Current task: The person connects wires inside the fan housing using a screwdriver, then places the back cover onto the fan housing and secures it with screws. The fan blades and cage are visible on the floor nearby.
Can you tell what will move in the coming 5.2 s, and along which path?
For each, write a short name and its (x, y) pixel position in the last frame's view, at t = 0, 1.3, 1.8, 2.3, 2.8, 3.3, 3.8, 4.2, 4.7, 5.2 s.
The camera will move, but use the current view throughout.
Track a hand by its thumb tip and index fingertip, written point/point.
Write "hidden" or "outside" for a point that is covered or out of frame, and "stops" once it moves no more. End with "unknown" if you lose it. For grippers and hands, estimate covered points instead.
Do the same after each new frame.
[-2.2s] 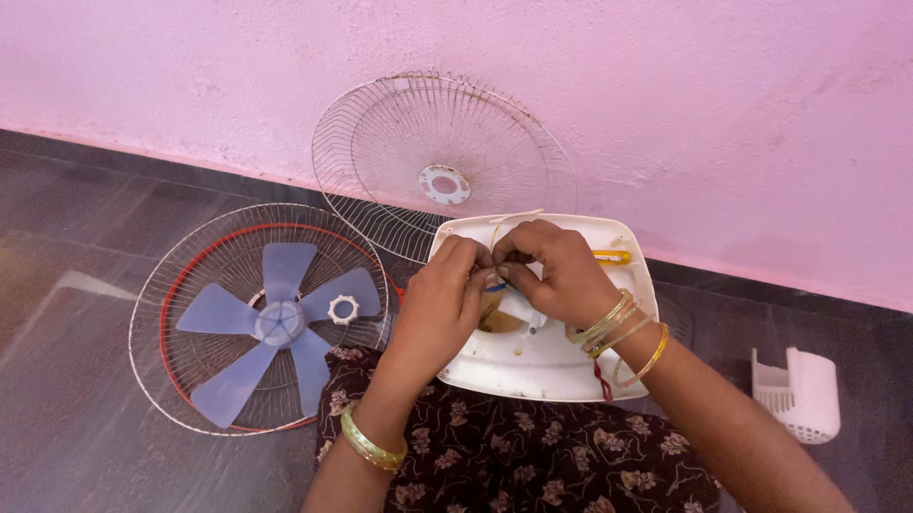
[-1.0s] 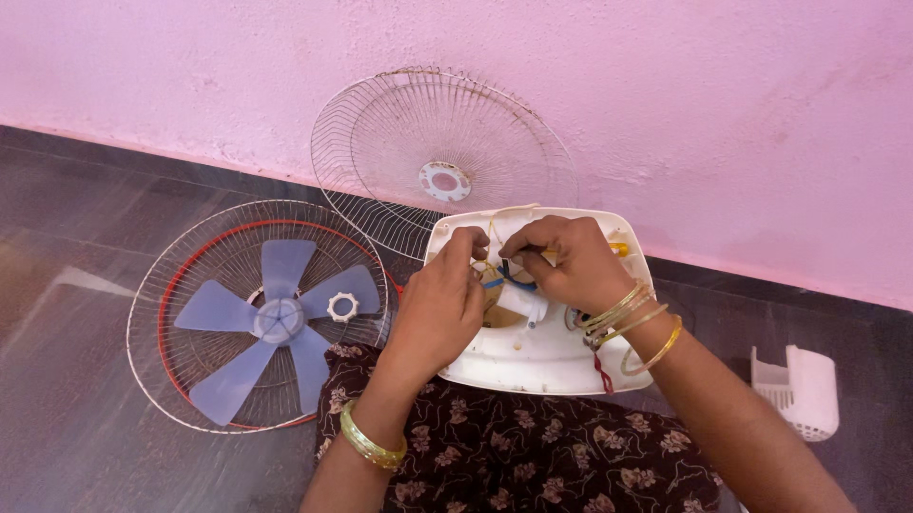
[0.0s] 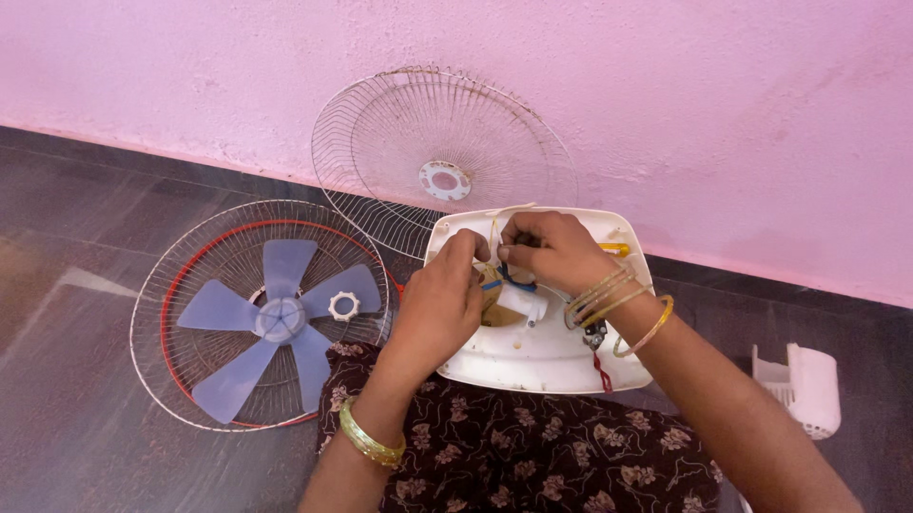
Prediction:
left hand: (477, 279)/(474, 252) (503, 277)/(498, 265) (504, 278)/(496, 270) stops
right hand: (503, 254)/(509, 252) (513, 250)/(515, 240) (514, 260)/(514, 251) (512, 263)/(512, 254) (514, 265)/(511, 256) (517, 266)/(513, 259) (522, 266)/(511, 259) (519, 263)/(513, 254) (519, 266)/(514, 258) (515, 269)/(513, 261)

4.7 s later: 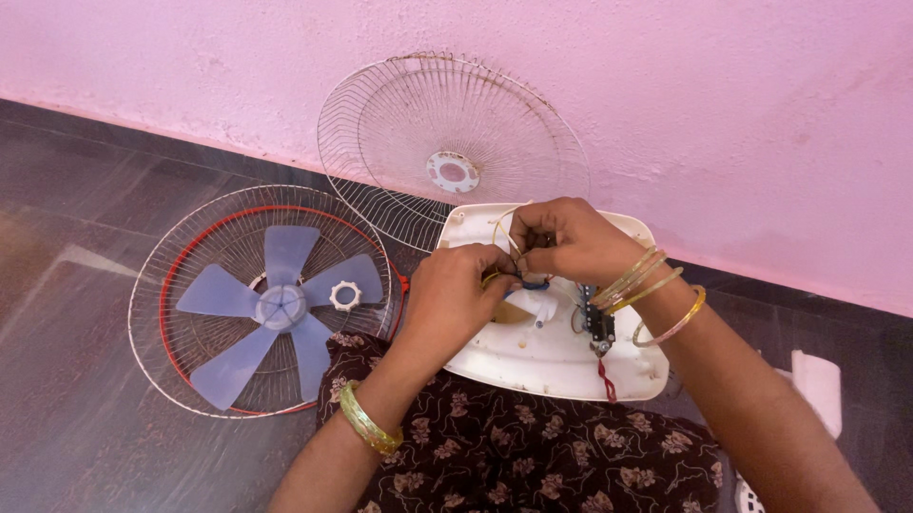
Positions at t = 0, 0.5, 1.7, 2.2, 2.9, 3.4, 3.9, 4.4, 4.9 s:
left hand: (515, 281)/(509, 273) (514, 277)/(509, 273) (508, 275)/(505, 266) (500, 274)/(504, 259) (503, 268)/(503, 256) (491, 263)/(482, 228) stops
right hand: (530, 266)/(526, 258) (526, 270)/(525, 261) (525, 267)/(517, 263) (528, 267)/(520, 265) (561, 252)/(537, 242) (597, 257)/(583, 242) (598, 291)/(576, 279) (601, 298)/(575, 292) (597, 297)/(578, 287)

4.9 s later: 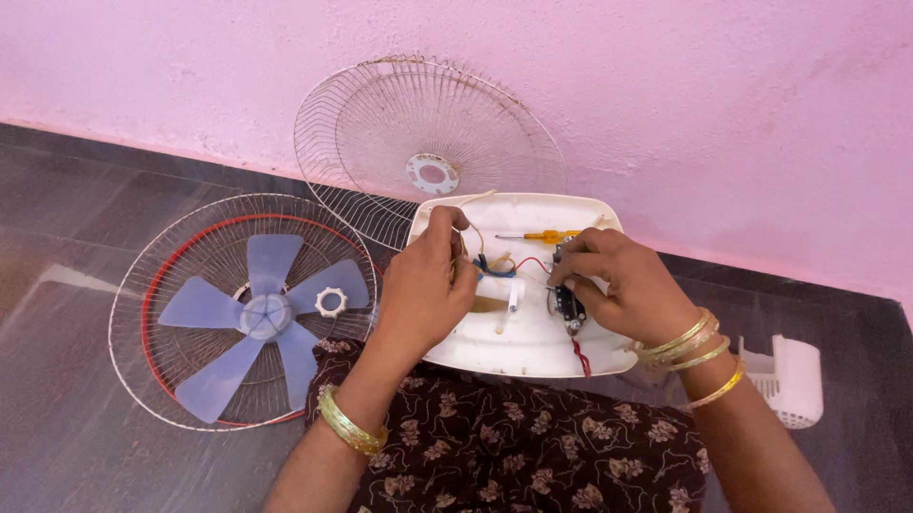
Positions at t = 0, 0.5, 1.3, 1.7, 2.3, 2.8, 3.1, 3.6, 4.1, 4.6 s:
right hand: (574, 289)/(555, 280) (575, 271)/(561, 259) (574, 263)/(556, 252) (557, 263)/(541, 252) (559, 261)/(551, 259) (567, 266)/(545, 241) (597, 303)/(571, 289) (593, 320)/(556, 305) (591, 317)/(555, 302) (605, 249)/(565, 228)

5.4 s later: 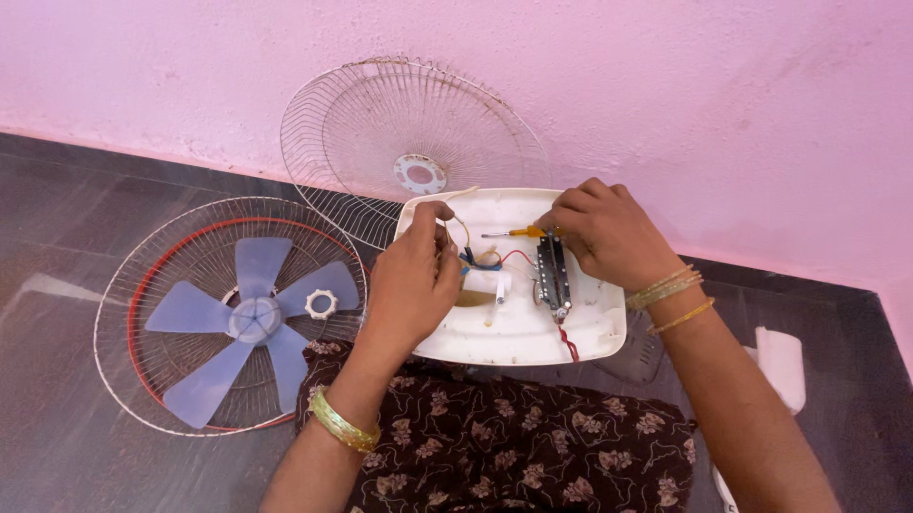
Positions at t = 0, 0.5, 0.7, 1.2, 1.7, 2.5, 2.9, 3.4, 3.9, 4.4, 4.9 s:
white plastic fan base housing: (506, 276) (507, 279) (508, 282) (509, 282) (507, 283) (536, 319) (523, 291) (524, 284) (519, 277) stops
yellow screwdriver: (538, 232) (539, 223) (541, 213) (630, 222) (608, 224) (577, 241) (703, 221) (667, 257) (649, 274) stops
thin yellow wire: (462, 224) (463, 225) (463, 226) (463, 226) (461, 225) (492, 239) (482, 227) (476, 223) stops
left hand: (452, 249)/(445, 216) (453, 249)/(446, 214) (452, 250)/(445, 214) (456, 250)/(447, 213) (458, 251)/(445, 212) (485, 264)/(476, 212) (466, 247)/(464, 208) (459, 234)/(453, 205) (473, 276)/(455, 214) (443, 261)/(418, 206) (484, 172)/(496, 165)
right hand: (565, 239)/(543, 227) (574, 236)/(556, 213) (566, 225)/(557, 199) (630, 218)/(636, 203) (609, 213)/(615, 198) (555, 208)/(588, 202) (737, 175)/(721, 182) (619, 263)/(612, 251) (606, 260)/(601, 243) stops

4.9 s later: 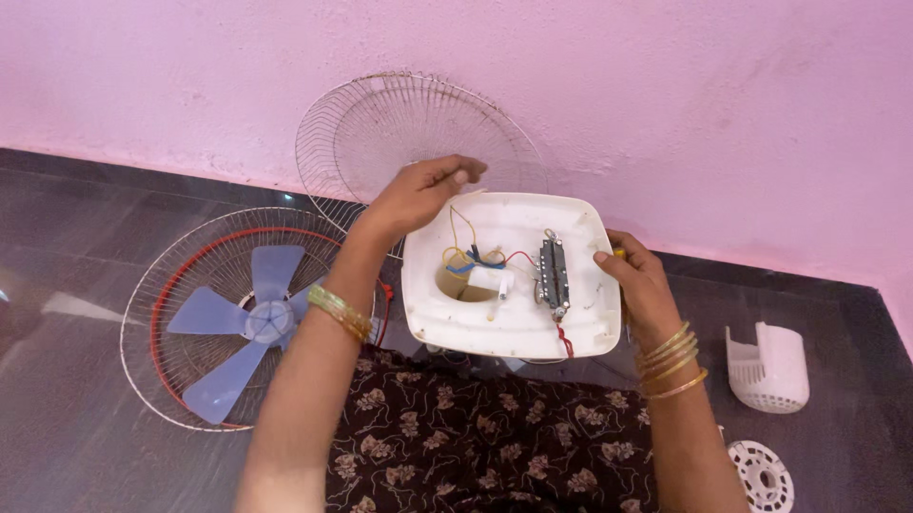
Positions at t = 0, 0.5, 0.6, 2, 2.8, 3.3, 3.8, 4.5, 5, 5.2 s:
white plastic fan base housing: (512, 275) (525, 284) (531, 275) (524, 264) (519, 265) (519, 265) (518, 276) (517, 272) stops
yellow screwdriver: (619, 255) (631, 259) (635, 258) (629, 251) (622, 247) (618, 231) (511, 249) (493, 255) (479, 259) (477, 257)
thin yellow wire: (461, 221) (458, 233) (458, 230) (432, 238) (452, 239) (453, 244) (456, 247) (457, 250) (454, 251) (448, 254)
left hand: (471, 173)/(485, 167) (454, 146)/(475, 200) (441, 158)/(455, 191) (408, 230)/(406, 210) (435, 242)/(434, 235) (440, 241)/(438, 231) (442, 248)/(453, 235) (438, 252)/(458, 238) (436, 255)/(458, 239) (434, 256)/(450, 248)
right hand: (599, 256)/(593, 237) (611, 259)/(604, 242) (617, 256)/(608, 241) (612, 249)/(603, 236) (597, 250)/(601, 232) (586, 230)/(596, 204) (488, 264)/(491, 248) (489, 264)/(478, 252) (484, 264)/(473, 252) (482, 262)/(471, 252)

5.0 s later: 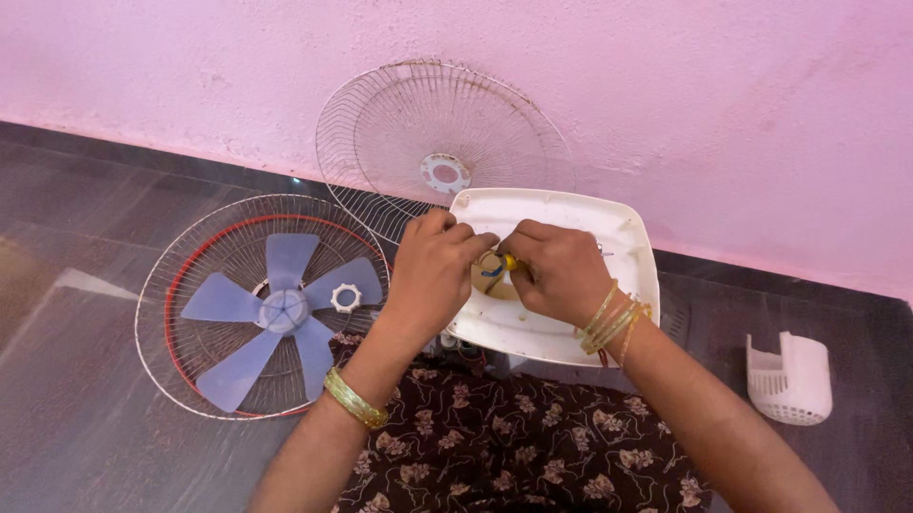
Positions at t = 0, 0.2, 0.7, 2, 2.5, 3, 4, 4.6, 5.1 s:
thin yellow wire: (491, 254) (485, 257) (481, 260) hidden hidden hidden (464, 259) (465, 260) hidden
left hand: (468, 257)/(492, 240) (467, 257)/(484, 250) (471, 260)/(480, 253) (476, 260)/(476, 258) (475, 255)/(481, 252) (470, 258)/(471, 260) (450, 267)/(454, 247) (448, 260)/(454, 256) (447, 266)/(462, 267)
right hand: (518, 267)/(507, 255) (515, 265)/(504, 255) (516, 264)/(501, 255) (507, 263)/(502, 254) (516, 262)/(506, 254) (522, 280)/(493, 272) (519, 275)/(487, 264) stops

